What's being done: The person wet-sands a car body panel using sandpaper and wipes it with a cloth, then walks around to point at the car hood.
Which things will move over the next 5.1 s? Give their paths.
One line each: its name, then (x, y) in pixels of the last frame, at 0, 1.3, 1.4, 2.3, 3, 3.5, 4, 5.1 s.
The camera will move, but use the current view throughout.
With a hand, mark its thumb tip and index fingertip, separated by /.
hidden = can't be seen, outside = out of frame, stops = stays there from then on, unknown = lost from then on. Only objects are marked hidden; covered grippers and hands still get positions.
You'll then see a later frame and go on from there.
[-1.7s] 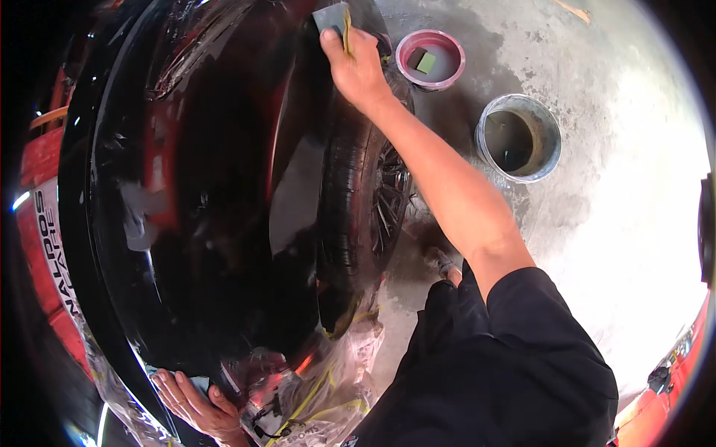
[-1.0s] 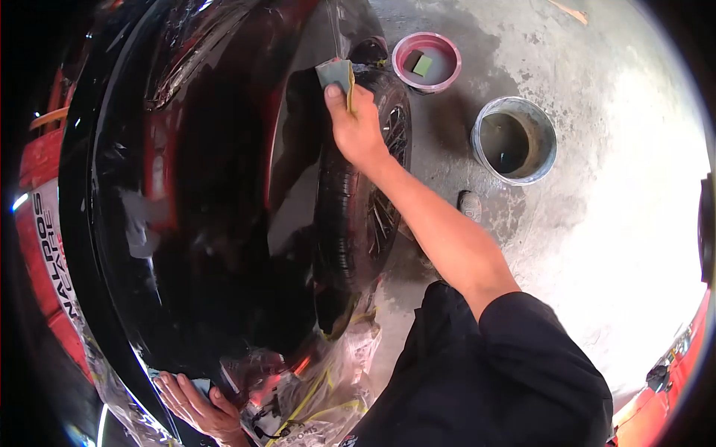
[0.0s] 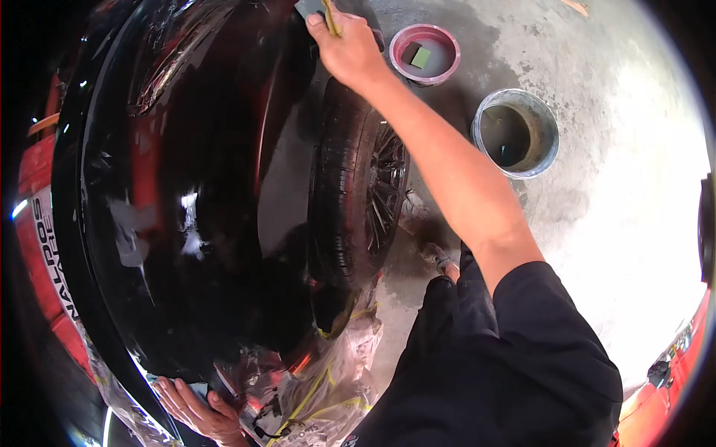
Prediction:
folded gray sandpaper with yellow backing: (315, 10) (320, 69) (296, 158) (391, 282) (397, 315) (378, 325) (348, 358) (312, 334)
light blue cloth: hidden (180, 387) (179, 388) (223, 341) (255, 422) (270, 387) (334, 365) hidden
right hand: (312, 29)/(322, 11) (295, 112)/(319, 75) (283, 196)/(302, 140) (382, 289)/(377, 289) (395, 325)/(394, 314) (377, 334)/(383, 328) (340, 367)/(345, 359) (309, 343)/(309, 333)

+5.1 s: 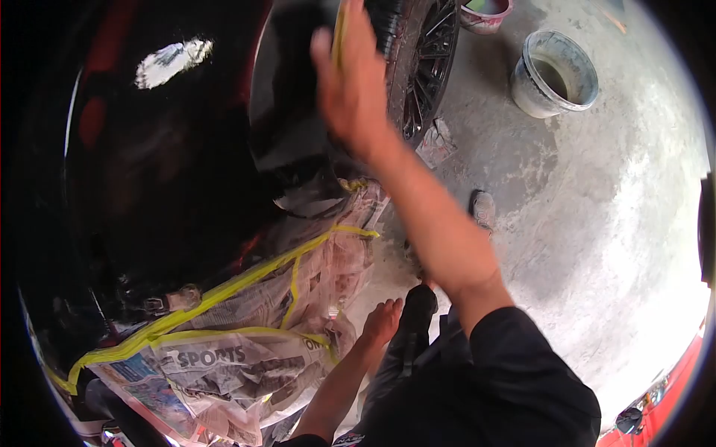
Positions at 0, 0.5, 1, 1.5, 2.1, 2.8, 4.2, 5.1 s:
folded gray sandpaper with yellow backing: (339, 28) (335, 48) (328, 52) outside outside outside (102, 258) (86, 191)
left hand: (396, 312)/(397, 305) (394, 313)/(394, 307) (394, 312)/(394, 308) (391, 312)/(393, 304) (398, 302)/(400, 295) (394, 313)/(395, 304) (382, 325)/(383, 320) (379, 324)/(382, 317)
right hand: (312, 74)/(337, 20) (313, 66)/(349, 17) (314, 70)/(345, 9) outside outside (306, 26)/outside (123, 234)/(77, 216) (116, 185)/(59, 176)

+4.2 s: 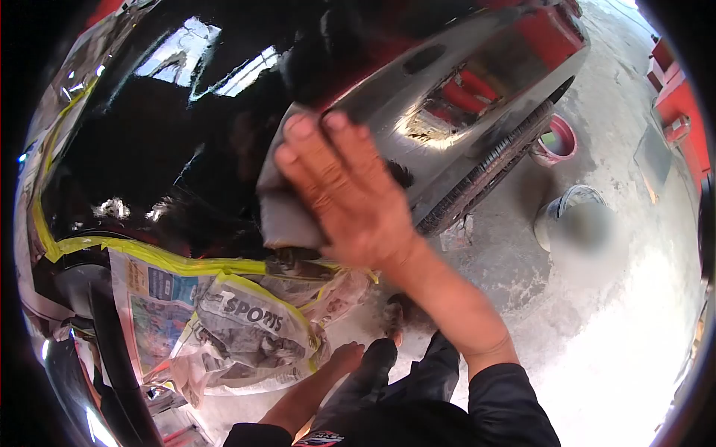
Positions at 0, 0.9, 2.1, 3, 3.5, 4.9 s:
folded gray sandpaper with yellow backing: (291, 184) (332, 125) (240, 229) (207, 218) (259, 194) (178, 209)
left hand: (360, 354)/(361, 351) (357, 352)/(361, 348) (373, 362)/(372, 361) (376, 374)/(376, 371) (367, 380)/(368, 378) (352, 382)/(351, 380)
right hand: (329, 186)/(302, 130) (351, 146)/(332, 84) (284, 220)/(227, 205) (241, 234)/(193, 219) (283, 208)/(221, 182) (216, 231)/(148, 209)

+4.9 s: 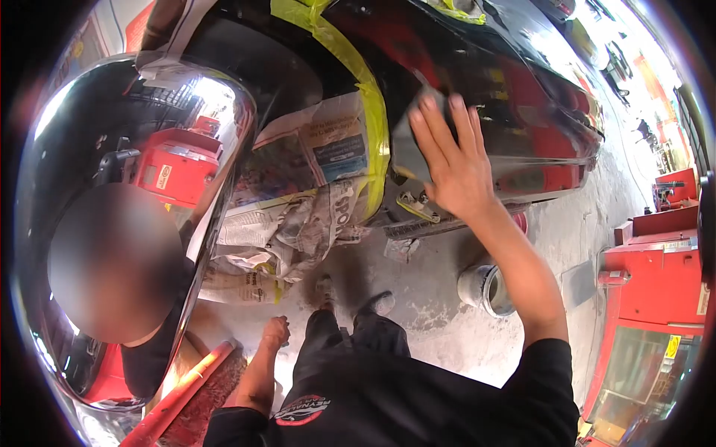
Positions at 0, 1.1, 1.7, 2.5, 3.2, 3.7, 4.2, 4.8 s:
folded gray sandpaper with yellow backing: (427, 134) (396, 82) (398, 63) (408, 86) (428, 39) (543, 174) (533, 164) (524, 180)
light blue cloth: hidden hidden hidden (329, 349) (400, 211) (444, 45) (386, 47) (424, 159)
left hand: (286, 326)/(285, 324) (285, 327)/(284, 324) (282, 329)/(282, 328) (323, 334)/(321, 329) (400, 227)/(373, 183) (482, 92)/(470, 31) (424, 66)/(376, 23) (445, 176)/(426, 143)
right hand: (426, 161)/(411, 112) (400, 115)/(370, 59) (404, 115)/(379, 42) (421, 101)/(384, 53) (439, 77)/(417, 22) (552, 181)/(530, 154) (553, 176)/(534, 153) (532, 189)/(525, 160)

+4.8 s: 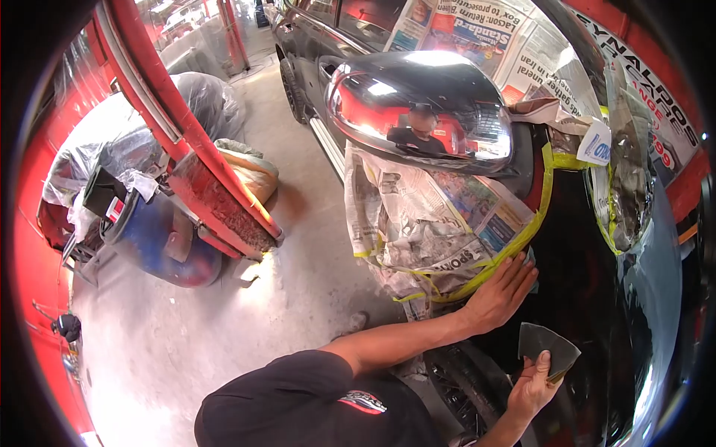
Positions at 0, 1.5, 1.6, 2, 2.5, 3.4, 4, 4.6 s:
folded gray sandpaper with yellow backing: (547, 350) (571, 258) (574, 248) (577, 239) (583, 205) (571, 187) (579, 275) (476, 427)
light blue cloth: (522, 275) hidden hidden hidden hidden (302, 288) (324, 276) (483, 302)
left hand: (520, 297)/(532, 268) (422, 319)/(444, 298) (397, 316)/(417, 299) (322, 287)/(324, 286) (314, 279)/(315, 280) (311, 282)/(310, 280) (337, 275)/(336, 275) (484, 299)/(498, 299)
right hand: (546, 356)/(559, 343) (561, 249)/(577, 256) (563, 239)/(579, 249) (567, 221)/(581, 236) (571, 192)/(588, 207) (564, 192)/(574, 188) (574, 267)/(583, 278) (481, 425)/(473, 425)

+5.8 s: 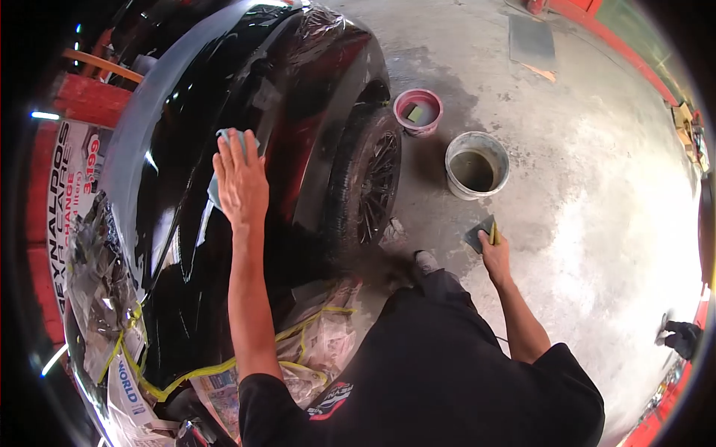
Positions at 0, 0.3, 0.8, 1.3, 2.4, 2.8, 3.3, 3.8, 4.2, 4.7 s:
folded gray sandpaper with yellow backing: (482, 234) (480, 242) (448, 303) (414, 328) (452, 348) (496, 315) (470, 277) (456, 205) (443, 163) (463, 109)
light blue cloth: (230, 168) (235, 163) (248, 252) (199, 289) (192, 295) (186, 301) (185, 300) (186, 247) (230, 130) (263, 84)
left hand: (258, 158)/(246, 132) (255, 163)/(262, 136) (263, 257)/(275, 241) (201, 300)/(209, 280) (208, 301)/(193, 285) (202, 304)/(186, 291) (194, 300)/(178, 286) (202, 243)/(175, 234) (254, 130)/(230, 117) (281, 89)/(267, 72)
right hand: (480, 232)/(482, 233) (479, 240)/(482, 246) (445, 301)/(447, 305) (412, 330)/(418, 331) (451, 347)/(455, 351) (491, 317)/(490, 318) (467, 280)/(469, 276) (453, 207)/(455, 206) (442, 165)/(449, 164) (458, 110)/(461, 111)

